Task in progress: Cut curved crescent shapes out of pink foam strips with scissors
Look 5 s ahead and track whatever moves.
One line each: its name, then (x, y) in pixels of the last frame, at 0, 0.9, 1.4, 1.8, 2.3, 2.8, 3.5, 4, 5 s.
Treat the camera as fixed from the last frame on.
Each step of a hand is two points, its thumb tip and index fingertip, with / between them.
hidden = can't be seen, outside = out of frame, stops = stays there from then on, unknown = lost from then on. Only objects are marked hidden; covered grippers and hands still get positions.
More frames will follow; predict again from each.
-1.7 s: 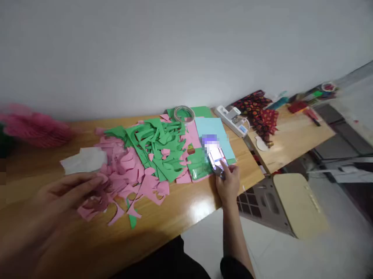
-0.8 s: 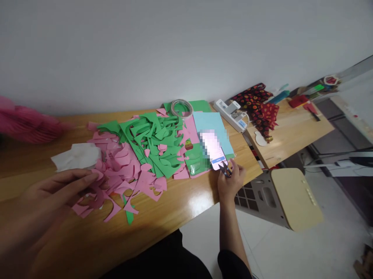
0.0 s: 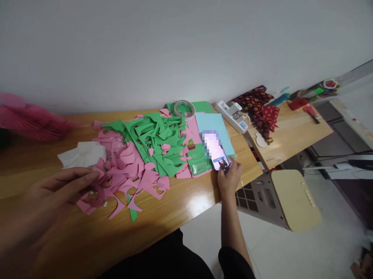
small black scissors: (224, 166) (226, 167) (219, 168) (218, 168) (219, 171) (209, 170) (93, 193) (103, 190) (127, 180)
wavy pink foam crescent cutout: (99, 188) (100, 189) (99, 191) (98, 192) (98, 193) (89, 198) (50, 210) (78, 206) (99, 196)
left hand: (100, 179)/(94, 176) (102, 179)/(97, 177) (102, 181)/(97, 180) (101, 183)/(96, 183) (101, 183)/(97, 182) (88, 189)/(88, 192) (29, 217)/(41, 215) outside/(6, 212) (80, 179)/(96, 179)
right hand: (223, 167)/(227, 156) (225, 166)/(227, 157) (217, 165)/(215, 159) (216, 165)/(215, 158) (216, 165)/(214, 158) (202, 165)/(196, 164) (57, 206)/(65, 198) (71, 201)/(89, 199) (95, 190)/(112, 188)

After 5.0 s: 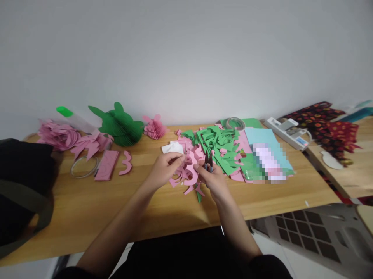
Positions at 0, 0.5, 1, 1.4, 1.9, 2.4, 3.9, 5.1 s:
small black scissors: (209, 164) (206, 166) (202, 169) (201, 175) (185, 182) (180, 181) (177, 185) (178, 187)
wavy pink foam crescent cutout: (192, 170) (189, 170) (185, 172) (185, 180) (170, 186) (127, 167) (127, 163) (129, 161)
left hand: (186, 158)/(188, 161) (187, 166)/(184, 172) (184, 170)/(183, 166) (181, 183)/(181, 174) (165, 187)/(168, 187) (122, 167)/(123, 168) (128, 172)/(128, 173) (125, 171)/(127, 171)
right hand: (193, 165)/(197, 168) (191, 168)/(192, 171) (189, 171)/(191, 175) (188, 180)/(190, 183) (173, 187)/(176, 191) (170, 186)/(174, 194) (168, 189)/(168, 198) (169, 191)/(170, 201)

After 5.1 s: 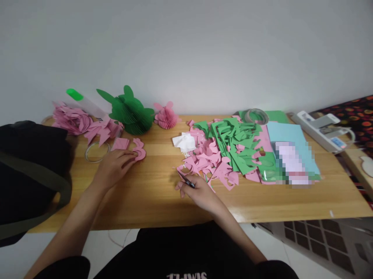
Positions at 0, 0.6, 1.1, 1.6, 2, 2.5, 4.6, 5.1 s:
small black scissors: (188, 182) (187, 182) (188, 182) (187, 183) (186, 183) (153, 147) (153, 149) (165, 180)
wavy pink foam crescent cutout: (139, 150) (138, 150) (138, 151) (135, 151) (138, 150) (137, 151) (132, 152) (132, 152)
pink foam strip with drawn curves: (120, 145) (120, 145) (120, 145) (120, 145) (120, 145) (120, 145) (112, 155) (111, 153)
left hand: (135, 160)/(137, 160) (134, 161)/(135, 158) (136, 159)/(135, 158) (137, 161)/(136, 159) (138, 160)/(138, 161) (133, 152)/(135, 152) (118, 146)/(122, 144) (127, 153)/(115, 142)
right hand: (178, 184)/(179, 195) (179, 186)/(178, 193) (180, 186)/(180, 195) (178, 185)/(178, 194) (178, 185)/(177, 192) (145, 155)/(143, 150) (144, 154)/(143, 150) (157, 189)/(152, 192)

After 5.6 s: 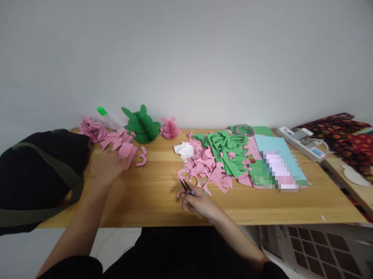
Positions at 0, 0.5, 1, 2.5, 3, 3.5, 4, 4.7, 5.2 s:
small black scissors: (188, 189) (198, 149) (217, 113) (192, 122) (192, 121) (192, 122) stops
pink foam strip with drawn curves: (127, 154) (183, 154) (179, 111) (167, 112) (166, 111) (166, 109) (165, 109) (165, 109) (168, 109)
left hand: (128, 153)/(119, 147) (181, 157)/(179, 152) (189, 125)/(186, 131) (186, 117)/(186, 123) (186, 116)/(185, 121) (185, 116)/(181, 120) (184, 115)/(181, 120) (184, 116)/(182, 121) (185, 117)/(183, 125)
right hand: (178, 195)/(179, 198) (184, 149)/(191, 158) (217, 101)/(200, 117) (195, 116)/(191, 135) stops

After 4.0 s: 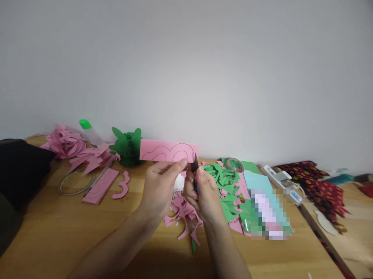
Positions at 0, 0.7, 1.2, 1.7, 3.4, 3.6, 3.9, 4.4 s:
small black scissors: (195, 167) (195, 167) (198, 168) (199, 166) (196, 173) stops
left hand: (189, 160)/(184, 165) (188, 162)/(185, 166) (190, 162)/(185, 171) (190, 164)/(187, 173) (184, 167)/(167, 185) (182, 166)/(171, 182) (183, 165)/(173, 183) (182, 166)/(182, 173)
right hand: (199, 166)/(192, 184) (200, 166)/(194, 186) (202, 166)/(193, 183) (203, 166)/(194, 184) (200, 173)/(195, 195) stops

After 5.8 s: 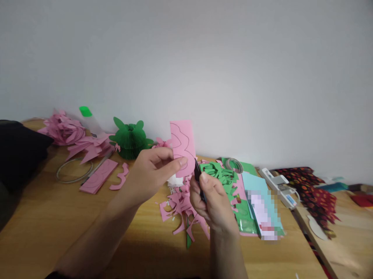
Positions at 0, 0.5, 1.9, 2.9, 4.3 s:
pink foam strip with drawn curves: (183, 148) (186, 154) (186, 154) (190, 155) (194, 160)
left hand: (186, 161)/(175, 174) (187, 166)/(181, 178) (186, 166)/(181, 177) (185, 165)/(179, 178) (186, 167)/(177, 182)
right hand: (202, 173)/(197, 193) (202, 175)/(199, 195) (203, 175)/(199, 196) (201, 176)/(201, 198) (202, 179)/(202, 200)

